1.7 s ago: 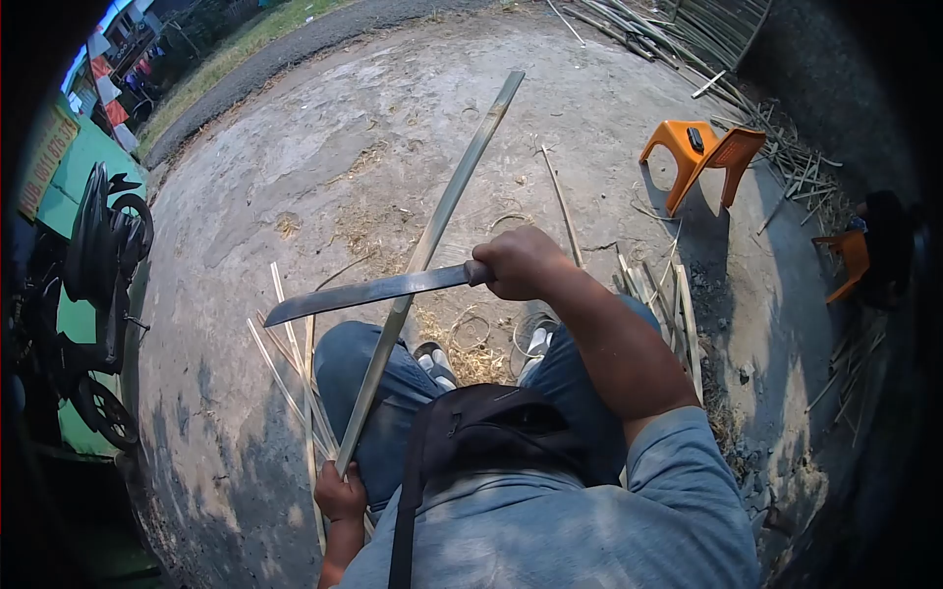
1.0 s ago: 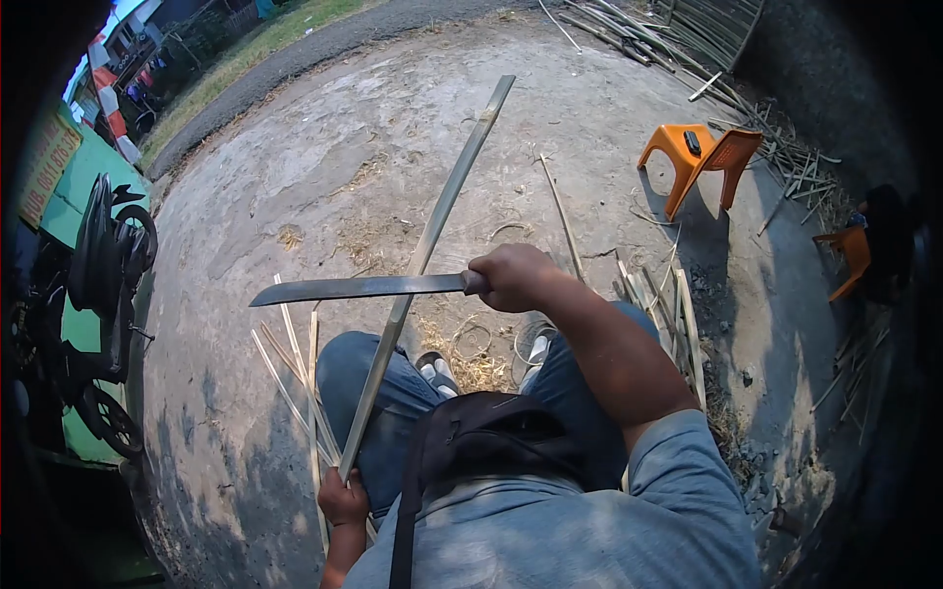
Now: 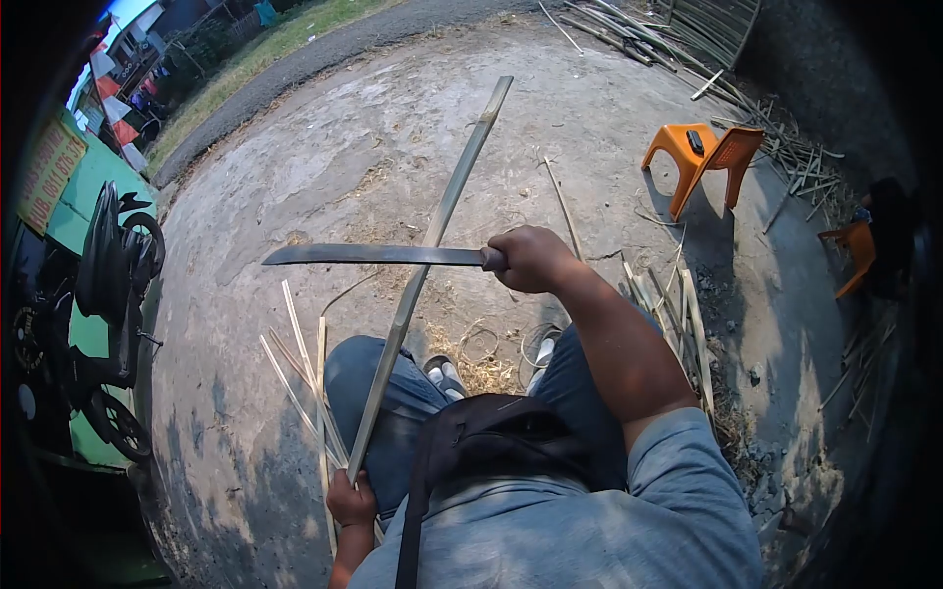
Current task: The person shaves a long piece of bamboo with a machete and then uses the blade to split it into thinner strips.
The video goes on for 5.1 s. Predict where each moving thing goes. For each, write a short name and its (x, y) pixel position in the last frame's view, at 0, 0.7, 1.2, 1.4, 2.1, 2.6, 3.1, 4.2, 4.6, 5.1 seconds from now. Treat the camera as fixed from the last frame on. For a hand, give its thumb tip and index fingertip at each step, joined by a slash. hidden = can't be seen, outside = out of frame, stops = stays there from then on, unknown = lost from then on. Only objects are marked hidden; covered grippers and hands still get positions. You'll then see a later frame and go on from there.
long steel machete: (390, 255) (388, 283) (386, 281) (386, 312) (387, 310) (420, 224) (437, 197) (407, 242) (436, 187) (388, 334)
right hand: (501, 265)/(499, 262) (500, 280)/(494, 275) (495, 290)/(486, 285) (496, 296)/(487, 290) (492, 299)/(487, 294) (519, 260)/(513, 256) (531, 243)/(523, 237) (515, 270)/(505, 267) (526, 240)/(523, 232) (494, 301)/(486, 297)

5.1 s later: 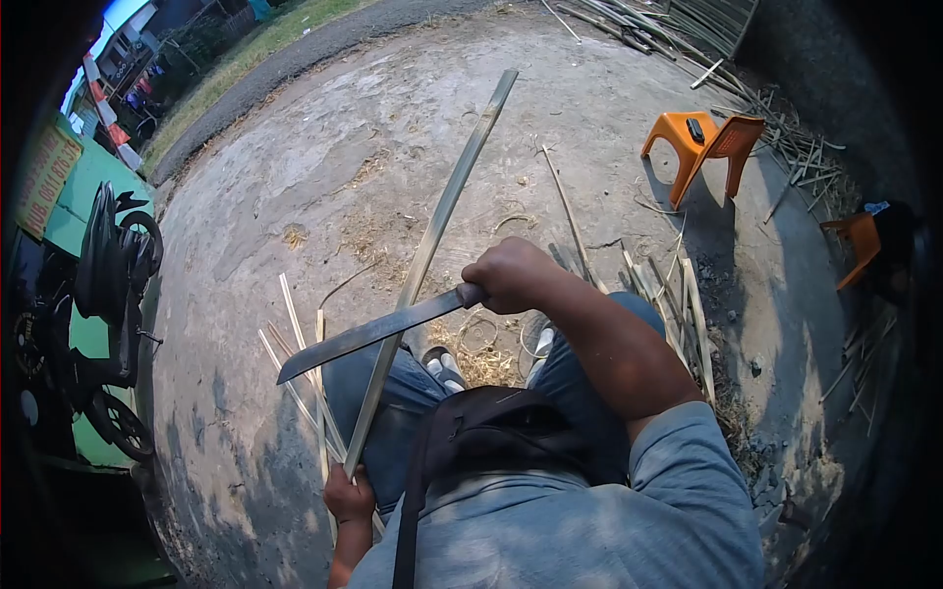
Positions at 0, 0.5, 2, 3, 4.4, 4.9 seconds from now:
long steel machete: (383, 327) (382, 248) (373, 329) (406, 188) (376, 276) (396, 202)
right hand: (491, 292)/(483, 287) (491, 274)/(488, 268) (479, 292)/(474, 288) (500, 239)/(497, 235) (486, 266)/(484, 261) (492, 252)/(491, 244)

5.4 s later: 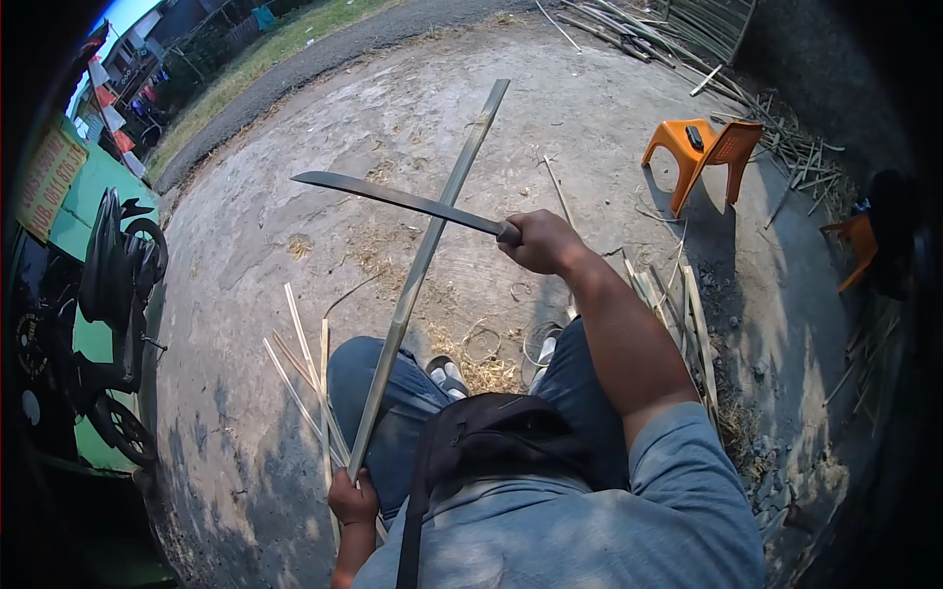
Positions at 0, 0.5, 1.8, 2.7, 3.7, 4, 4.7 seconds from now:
long steel machete: (411, 202) (381, 305) (384, 267) (376, 309) (416, 206) (384, 288) (386, 290)
long green bamboo slat: (415, 272) (419, 279) (426, 290) (428, 284) stops
right hand: (505, 244)/(505, 240) (485, 287)/(483, 282) (486, 287)/(485, 283) (482, 299)/(478, 293) (501, 253)/(497, 247) (488, 293)/(485, 288) (492, 294)/(488, 289)

